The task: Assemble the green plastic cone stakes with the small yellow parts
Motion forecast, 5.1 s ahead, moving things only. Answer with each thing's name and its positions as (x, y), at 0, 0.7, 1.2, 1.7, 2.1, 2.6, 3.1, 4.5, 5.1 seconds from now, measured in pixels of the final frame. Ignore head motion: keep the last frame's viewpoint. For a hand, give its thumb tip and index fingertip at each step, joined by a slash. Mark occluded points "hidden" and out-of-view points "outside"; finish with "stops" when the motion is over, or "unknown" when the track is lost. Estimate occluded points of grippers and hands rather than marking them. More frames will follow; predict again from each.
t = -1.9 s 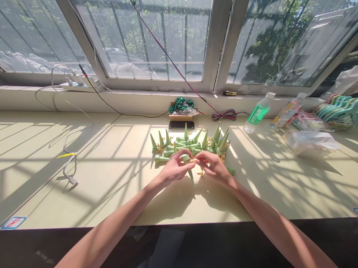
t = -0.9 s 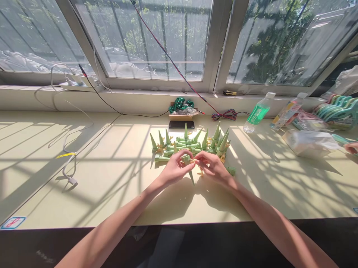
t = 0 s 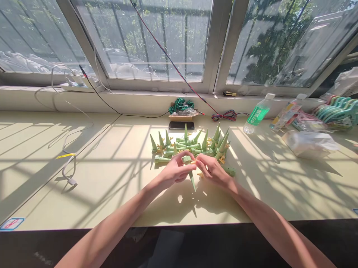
green plastic cone stake: (191, 175) (191, 175) (191, 174) (191, 175) (191, 175) (191, 174) (191, 175) (191, 170) (199, 163)
small yellow plastic part: (194, 162) (195, 163) (195, 162) (194, 163) (194, 163) (195, 163) (195, 163) hidden (203, 154)
left hand: (199, 166)/(193, 162) (199, 167)/(195, 163) (199, 166)/(195, 161) (199, 166)/(195, 162) (200, 166)/(195, 162) (198, 167)/(195, 163) (200, 167)/(195, 162) (196, 170)/(196, 164) (191, 160)/(196, 150)
right hand: (196, 161)/(201, 169) (197, 160)/(202, 169) (196, 159)/(202, 170) (196, 162)/(204, 169) (196, 163)/(204, 170) (197, 161)/(204, 169) (196, 161)/(203, 170) (197, 160)/(201, 171) (205, 151)/(210, 164)

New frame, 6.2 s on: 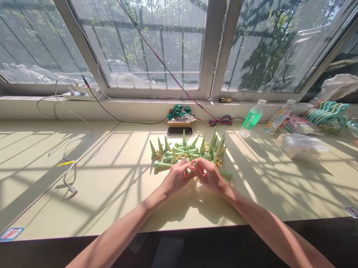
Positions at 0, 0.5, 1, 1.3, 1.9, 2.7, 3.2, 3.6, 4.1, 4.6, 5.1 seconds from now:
green plastic cone stake: (194, 166) (201, 159) (203, 145) stops
green plastic cone stake: hidden hidden hidden hidden hidden (192, 151) (193, 151) (195, 150) (196, 154) (192, 160) (191, 166)
left hand: (196, 172)/(194, 174) (191, 176)/(195, 179) (188, 161)/(190, 164) (196, 163)/(197, 162) (199, 160)/(204, 163) (190, 158)/(190, 158) (190, 158)/(190, 158) (190, 157)/(189, 154) (194, 160)/(194, 159) (195, 168)/(192, 166) (190, 174)/(189, 173)
right hand: (192, 168)/(191, 168) (200, 157)/(200, 162) (201, 155)/(201, 162) (203, 153)/(201, 158) (205, 153)/(205, 147) (198, 162)/(195, 162) (197, 164)/(194, 164) (196, 164)/(193, 165) (199, 157)/(195, 156) (196, 162)/(193, 161) (194, 167)/(193, 173)

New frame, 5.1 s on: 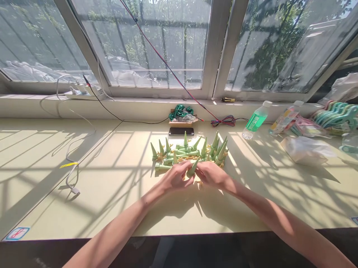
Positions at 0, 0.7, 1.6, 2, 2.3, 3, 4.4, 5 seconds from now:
green plastic cone stake: (192, 169) (191, 168) (191, 166) (189, 164) (189, 162) stops
small yellow plastic part: (199, 182) (197, 180) (195, 173) (194, 170) (195, 167) (199, 162) (198, 164) (202, 162)
left hand: (191, 177)/(190, 176) (191, 173)/(189, 175) (190, 171)/(190, 171) (190, 168)/(190, 168) (190, 165)/(189, 168) (194, 162)/(191, 168) stops
right hand: (195, 170)/(194, 175) (195, 182)/(195, 178) (196, 178)/(193, 176) (196, 174)/(193, 175) (198, 169)/(194, 170) (204, 164)/(199, 161) (199, 166)/(196, 163) (204, 161)/(201, 168)

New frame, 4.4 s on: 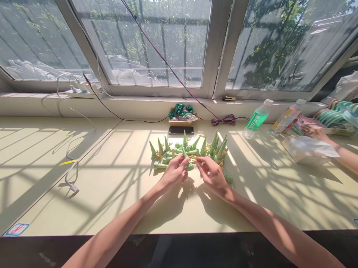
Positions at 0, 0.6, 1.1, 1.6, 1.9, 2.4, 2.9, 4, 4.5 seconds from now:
green plastic cone stake: (186, 158) (188, 159) (191, 167) (192, 171) (192, 171) (191, 168) (192, 168) (189, 159) (190, 161)
left hand: (191, 158)/(187, 164) (193, 159)/(188, 166) (195, 169)/(192, 172) (193, 166)/(197, 167) (193, 166)/(196, 166) (193, 165)/(191, 157) (194, 170)/(194, 171) (195, 160)/(191, 166) (196, 162)/(189, 167)
right hand: (198, 165)/(195, 162) (203, 159)/(200, 167) (205, 158)/(202, 166) (202, 163)/(204, 175) (199, 165)/(197, 169) (204, 160)/(203, 164) (203, 160)/(203, 164) (199, 164)/(197, 169) (199, 166)/(198, 171)

